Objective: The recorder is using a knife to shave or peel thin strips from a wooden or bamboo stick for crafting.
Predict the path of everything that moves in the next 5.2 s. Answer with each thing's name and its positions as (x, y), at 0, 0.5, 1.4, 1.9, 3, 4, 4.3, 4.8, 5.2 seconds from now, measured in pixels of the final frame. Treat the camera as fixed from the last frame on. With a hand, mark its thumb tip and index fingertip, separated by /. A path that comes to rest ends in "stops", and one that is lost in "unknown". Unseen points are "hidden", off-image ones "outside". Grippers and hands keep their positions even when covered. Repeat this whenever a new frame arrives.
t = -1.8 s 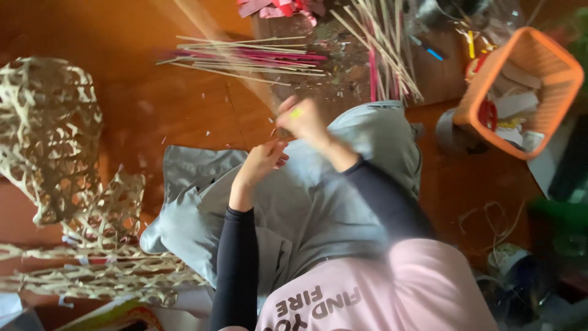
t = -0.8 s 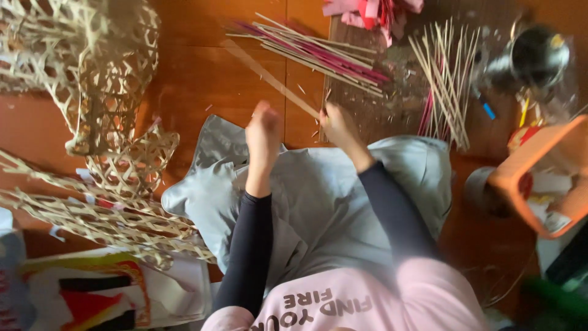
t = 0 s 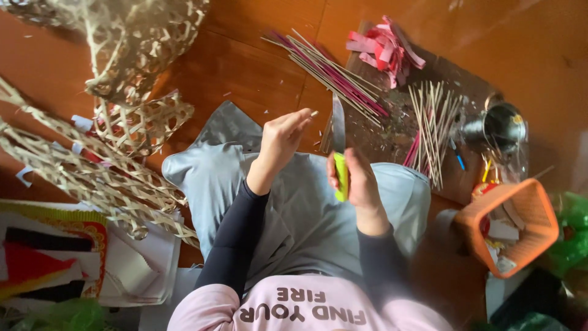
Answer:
knife with lime-green handle: (339, 150) (340, 146) (336, 149) (335, 146) (346, 157) (330, 137) (320, 134) (310, 130) (304, 138)
thin bamboo stick: (311, 116) (326, 123) (323, 125) (325, 126) (334, 142) (330, 127) (330, 123) (325, 111) (323, 112)
left hand: (307, 120)/(309, 110) (320, 130)/(323, 119) (320, 134)/(325, 123) (323, 134)/(325, 123) (333, 144)/(335, 147) (318, 121)/(323, 130) (314, 111)/(323, 123) (305, 109)/(301, 97) (314, 122)/(316, 113)
right hand: (353, 151)/(337, 130) (354, 144)/(333, 129) (347, 146)/(331, 124) (342, 145)/(331, 129) (355, 154)/(345, 154) (334, 136)/(328, 131) (328, 130)/(314, 126) (316, 125)/(303, 134) (307, 129)/(299, 134)

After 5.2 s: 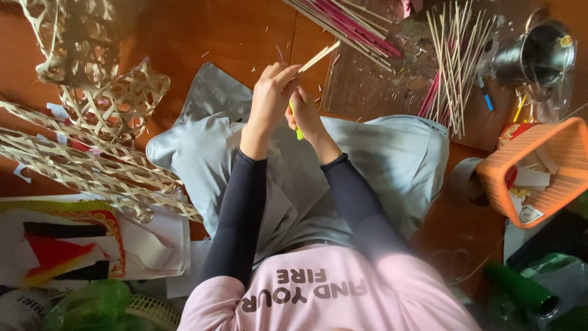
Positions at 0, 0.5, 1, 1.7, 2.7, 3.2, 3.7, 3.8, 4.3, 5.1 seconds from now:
knife with lime-green handle: (291, 99) (317, 128) (354, 83) hidden (328, 118) (323, 121) (321, 122) (321, 122) (322, 113) (306, 102)
thin bamboo stick: (308, 65) (211, 54) hidden hidden hidden hidden hidden hidden hidden hidden
thin bamboo stick: hidden hidden hidden hidden (294, 91) (304, 91) (306, 95) (308, 96) (312, 96) (302, 94)
left hand: (297, 80)/(298, 68) (227, 56)/(228, 57) (286, 77)/(278, 61) (287, 80)/(284, 73) (292, 100)/(294, 85) (299, 104)/(303, 87) (301, 107)/(304, 90) (303, 107)/(306, 90) (307, 105)/(311, 89) (298, 94)/(304, 96)
right hand: (292, 88)/(285, 95) (307, 99)/(315, 88) (356, 91)/(355, 85) (383, 65)/(383, 63) (345, 118)/(318, 101) (337, 118)/(310, 104) (332, 121)/(312, 96) (332, 121)/(313, 102) (330, 112)/(319, 103) (314, 111)/(306, 76)

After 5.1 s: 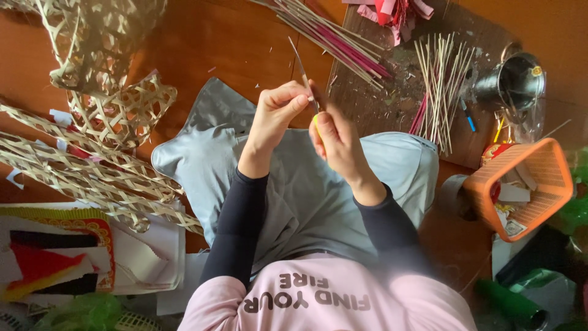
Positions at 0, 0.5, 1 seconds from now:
knife with lime-green handle: (314, 104) (314, 103) (306, 93)
right hand: (322, 111)/(315, 81) (320, 104)/(309, 84) (313, 104)/(305, 103)

